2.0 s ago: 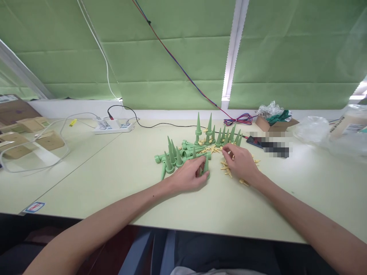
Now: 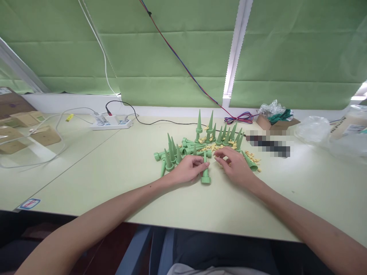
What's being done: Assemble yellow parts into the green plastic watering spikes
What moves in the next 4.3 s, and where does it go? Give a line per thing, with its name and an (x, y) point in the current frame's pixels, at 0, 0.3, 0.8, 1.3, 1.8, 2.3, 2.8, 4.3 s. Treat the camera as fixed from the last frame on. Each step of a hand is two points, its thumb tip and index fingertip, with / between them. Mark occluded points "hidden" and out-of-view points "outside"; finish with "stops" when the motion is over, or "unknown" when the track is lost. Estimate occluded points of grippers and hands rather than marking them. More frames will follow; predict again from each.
green plastic watering spike: (205, 171) (206, 171) (205, 172) (205, 175) (204, 179) (204, 179) (204, 177) (205, 175)
left hand: (213, 164)/(202, 172) (212, 163)/(201, 172) (212, 164)/(200, 177) (209, 166)/(197, 175) (211, 166)/(204, 173) (210, 166)/(207, 172) (207, 162)/(210, 166) (215, 176)/(210, 178)

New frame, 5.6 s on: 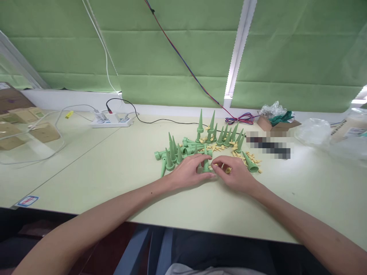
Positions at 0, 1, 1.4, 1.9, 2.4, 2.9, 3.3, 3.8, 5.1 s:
green plastic watering spike: (206, 167) (208, 164) (209, 166) (209, 167) (209, 167) (210, 165) (213, 155) (211, 164) (211, 161)
small yellow plastic pin: (213, 166) (214, 163) (215, 162) (213, 162) (213, 162) (214, 161) (219, 156) (216, 159) (217, 159)
left hand: (216, 176)/(213, 160) (213, 170)/(213, 157) (210, 166)/(213, 159) (210, 167)/(212, 164) (209, 166)/(212, 164) (210, 166)/(214, 159) (209, 160)/(202, 172) (210, 158)/(204, 176) (206, 163)/(211, 161)
right hand: (215, 166)/(213, 170) (216, 163)/(214, 166) (216, 162)/(213, 166) (213, 162)/(213, 166) (212, 162)/(214, 167) (213, 160)/(215, 166) (218, 154)/(220, 158) (217, 158)/(216, 160) (216, 159)/(216, 162)

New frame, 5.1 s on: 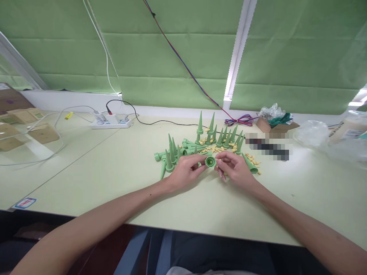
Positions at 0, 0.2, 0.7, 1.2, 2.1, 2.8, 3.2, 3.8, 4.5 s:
left hand: (205, 165)/(211, 162) (205, 164)/(211, 162) (201, 166)/(210, 159) (201, 165)/(210, 155) (211, 164)/(203, 171) (209, 166)/(210, 167) (207, 163)/(206, 162) (211, 162)/(203, 171) (213, 168)/(203, 169)
right hand: (215, 160)/(216, 163) (215, 160)/(215, 163) (213, 162)/(214, 169) (214, 161)/(216, 168) (215, 163)/(216, 169) (216, 159)/(225, 173) (217, 157)/(223, 169) (217, 159)/(219, 168) (219, 159)/(225, 172)

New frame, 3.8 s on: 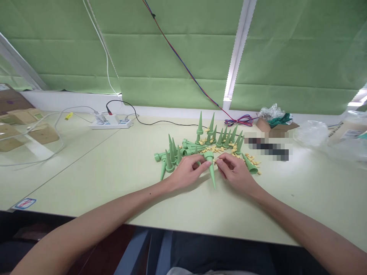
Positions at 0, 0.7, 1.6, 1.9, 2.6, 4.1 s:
green plastic watering spike: (211, 167) (212, 167) (212, 163) (211, 160) (209, 164) (212, 166)
left hand: (211, 162)/(203, 171) (213, 168)/(203, 170) (204, 166)/(208, 161) (207, 158)/(202, 171) (212, 167)/(200, 173) (210, 159)/(205, 173)
right hand: (217, 160)/(219, 168) (219, 159)/(225, 173) (219, 158)/(225, 174) (218, 159)/(222, 172) (215, 163)/(222, 174) (217, 158)/(220, 169)

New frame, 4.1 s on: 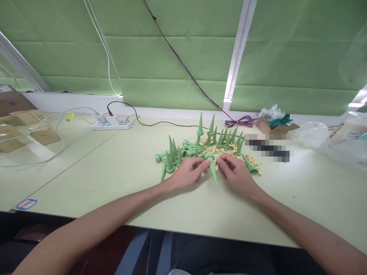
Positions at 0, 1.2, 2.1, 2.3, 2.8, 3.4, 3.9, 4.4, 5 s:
left hand: (211, 160)/(206, 174) (213, 170)/(208, 168) (207, 159)/(204, 173) (206, 156)/(204, 178) (210, 163)/(202, 176) (213, 171)/(211, 172) (209, 169)/(210, 171) (208, 166)/(211, 160) (211, 160)/(205, 177)

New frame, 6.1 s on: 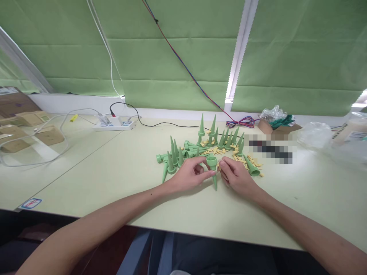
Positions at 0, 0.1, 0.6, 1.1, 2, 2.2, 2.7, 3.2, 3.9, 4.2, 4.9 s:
left hand: (218, 172)/(204, 174) (217, 172)/(202, 173) (214, 171)/(207, 172) (208, 170)/(215, 168) (208, 158)/(205, 171) (209, 157)/(207, 174) (213, 163)/(208, 175) (214, 168)/(202, 175) (213, 172)/(214, 172) (212, 169)/(215, 166) (212, 160)/(207, 178)

